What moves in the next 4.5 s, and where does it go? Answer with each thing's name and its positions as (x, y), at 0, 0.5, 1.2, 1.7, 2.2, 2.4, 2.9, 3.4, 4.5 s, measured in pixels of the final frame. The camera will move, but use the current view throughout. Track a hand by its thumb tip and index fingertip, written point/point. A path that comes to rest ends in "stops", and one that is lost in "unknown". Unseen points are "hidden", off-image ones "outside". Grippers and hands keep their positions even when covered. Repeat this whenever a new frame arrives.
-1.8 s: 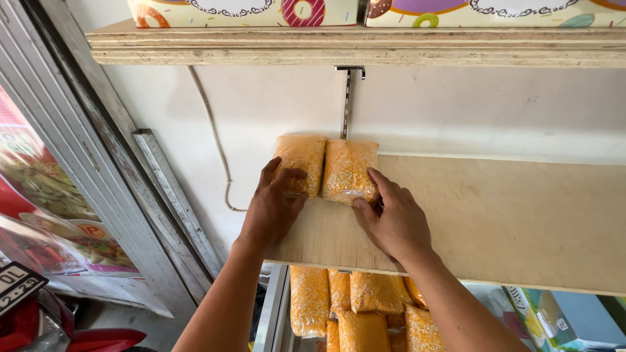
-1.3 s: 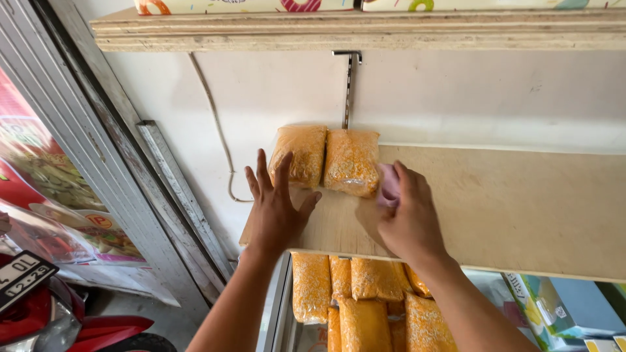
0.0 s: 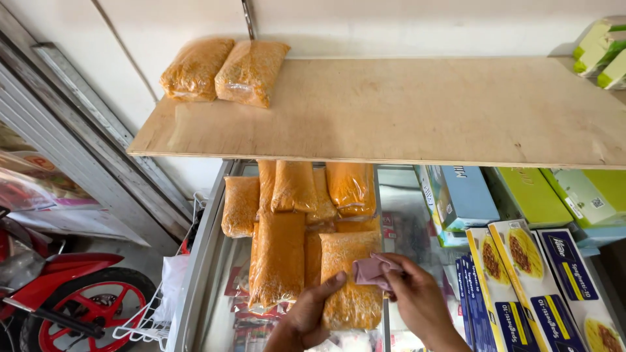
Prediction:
purple cloth: (373, 271) (356, 275) (381, 254) (393, 259) (418, 299) (433, 349) (356, 285) (364, 277) hidden
bag of orange breadcrumbs: (350, 280) (363, 303) (376, 315) (373, 286) (373, 277) (396, 292) (363, 278) (362, 272) (364, 242)
left hand: (342, 278)/(355, 267) (377, 338)/(376, 286) (382, 334)/(382, 297) (379, 290)/(388, 281) (349, 252)/(374, 251) (387, 268)/(387, 259) (342, 259)/(380, 265) (340, 255)/(380, 262) (362, 238)/(360, 221)
right hand: (389, 274)/(382, 259) (367, 290)/(359, 271) (375, 280)/(369, 260) (389, 264)/(381, 242) (434, 281)/(415, 263) (437, 252)/(400, 250) (377, 316)/(368, 281) (382, 308)/(373, 279) (403, 238)/(380, 230)

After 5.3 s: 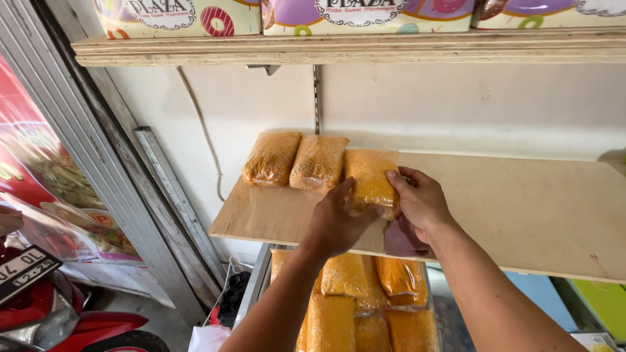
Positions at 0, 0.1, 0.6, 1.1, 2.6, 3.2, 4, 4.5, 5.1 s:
purple cloth: (403, 238) (400, 232) (402, 244) (401, 213) outside outside (404, 330) (404, 333) (421, 351)
bag of orange breadcrumbs: (372, 181) (368, 177) (368, 166) stops
bag of orange breadcrumbs: (412, 330) (412, 330) (412, 330) (412, 330) (412, 330) (412, 330) (412, 330) (412, 330) outside
left hand: (375, 206)/(352, 184) (370, 211)/(346, 175) (353, 196)/(342, 175) (356, 205)/(346, 186) outside (422, 351)/(417, 348) outside outside (389, 336)/(428, 341)
right hand: (391, 172)/(388, 175) (386, 173)/(387, 171) (379, 198)/(389, 163) (393, 194)/(412, 159) outside outside outside/(436, 321) outside/(434, 325) outside/(434, 339)

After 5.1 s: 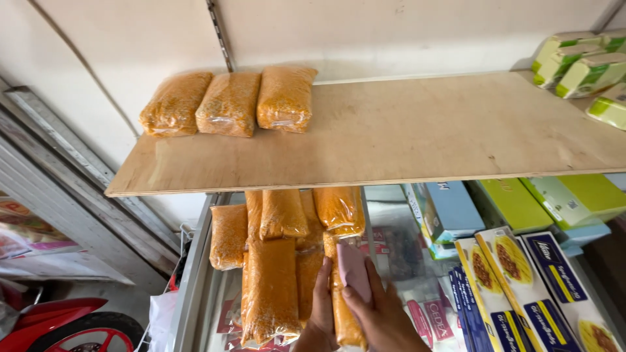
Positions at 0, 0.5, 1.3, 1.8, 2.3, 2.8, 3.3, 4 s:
purple cloth: (354, 272) (368, 267) (360, 280) (354, 290) (368, 283) (353, 332) (403, 302) (380, 295)
bag of orange breadcrumbs: (344, 291) (364, 305) (361, 294) (357, 305) (379, 312) (341, 296) (354, 280) (363, 281)
left hand: (327, 265)/(363, 263) (354, 282)/(373, 281) (338, 268)/(369, 269) (351, 292)/(371, 271) (375, 314)/(383, 308) (319, 274)/(345, 273) (335, 261)/(358, 250) (351, 272)/(375, 267)
right hand: (351, 293)/(367, 260) (376, 277)/(368, 262) (393, 292)/(372, 290) (387, 286)/(374, 265) (376, 278)/(367, 258) (400, 291)/(385, 275) (400, 300)/(387, 272) (416, 295)/(396, 268)

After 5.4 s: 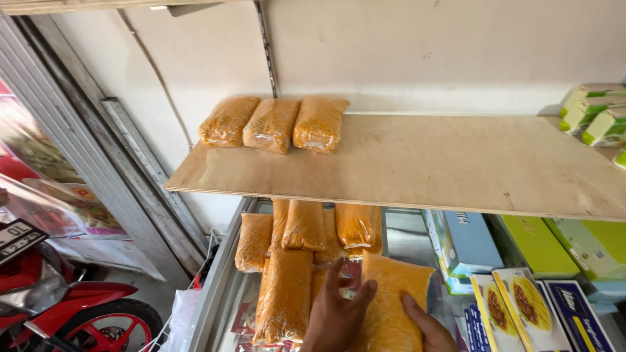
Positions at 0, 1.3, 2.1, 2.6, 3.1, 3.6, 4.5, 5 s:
purple cloth: hidden (411, 195) (405, 186) (398, 183) (357, 246) hidden hidden (400, 325)
bag of orange breadcrumbs: (393, 305) (369, 143) (364, 120) stops
bag of orange breadcrumbs: (285, 296) (285, 296) (285, 296) (285, 296) (285, 296) (282, 276) (287, 281) (310, 311)
left hand: (374, 286)/(349, 267) (357, 168)/(345, 138) (354, 160)/(341, 130) (352, 158)/(342, 139) (335, 269)/(331, 265) (320, 299)/(317, 282) (330, 303)/(329, 286) (348, 296)/(361, 295)
right hand: (409, 293)/(387, 283) (382, 157)/(402, 136) (373, 143)/(383, 115) (375, 143)/(398, 113) (368, 239)/(361, 231) unknown

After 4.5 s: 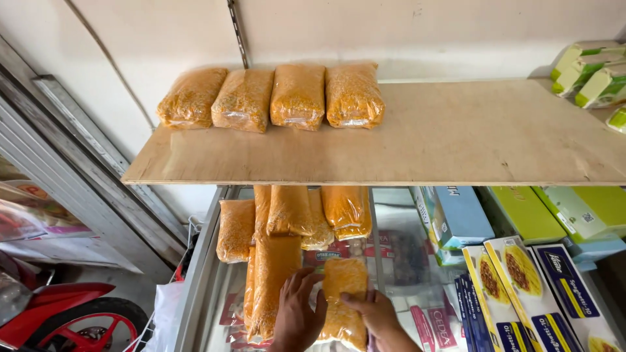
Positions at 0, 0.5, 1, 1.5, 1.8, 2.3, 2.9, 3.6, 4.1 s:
purple cloth: hidden (392, 305) (359, 280) (398, 311) (397, 283) (375, 275) (387, 302) (395, 286) (360, 278)
bag of orange breadcrumbs: (344, 301) (345, 300) (362, 322) (353, 308) (375, 310) (348, 310) (343, 293) (359, 298) (350, 290)
bag of orange breadcrumbs: (276, 286) (306, 320) stops
left hand: (321, 291)/(319, 274) (340, 284)/(352, 280) (355, 306)/(355, 290) (328, 287)/(350, 282) (359, 295)/(351, 275) (326, 288)/(355, 285) (334, 272)/(339, 257) (355, 291)/(363, 279) (352, 285)/(353, 271)
right hand: (342, 296)/(346, 296) (397, 293)/(391, 286) (370, 287)/(363, 264) (387, 307)/(375, 294) (408, 287)/(381, 275) (385, 283)/(382, 253) (379, 282)/(359, 264) (390, 293)/(388, 279) (363, 288)/(352, 266)

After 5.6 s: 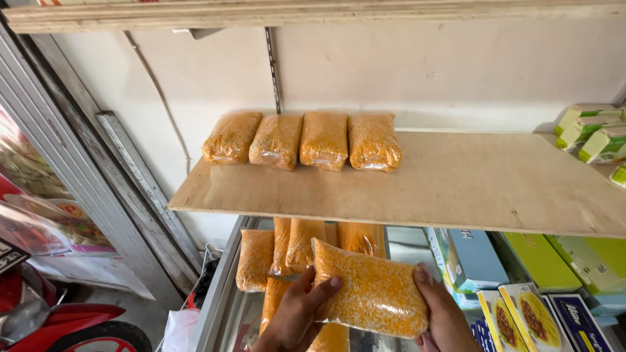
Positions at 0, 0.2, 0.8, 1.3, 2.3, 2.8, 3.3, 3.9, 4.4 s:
purple cloth: hidden hidden (327, 266) (267, 197) (261, 170) (264, 154) (323, 260) (313, 299) (344, 285)
bag of orange breadcrumbs: (372, 291) (365, 286) (287, 204) (250, 134) (239, 120) stops
bag of orange breadcrumbs: (304, 242) (304, 242) (304, 242) (304, 242) (304, 242) (304, 242) (304, 242) (313, 250) (315, 255)
left hand: (334, 278)/(341, 263) (325, 261)/(332, 250) (256, 155)/(270, 164) (233, 114)/(220, 110) (224, 107)/(216, 102) (226, 120)/(215, 111) (302, 254)/(290, 242) (308, 238)/(303, 253) (306, 256)/(312, 258)
right hand: (423, 272)/(402, 277) (421, 271)/(395, 266) (320, 214)/(307, 211) (255, 143)/(256, 164) (242, 130)/(250, 145) (263, 126)/(261, 127) (319, 256)/(318, 251) (323, 262)/(313, 263) (350, 246)/(345, 253)

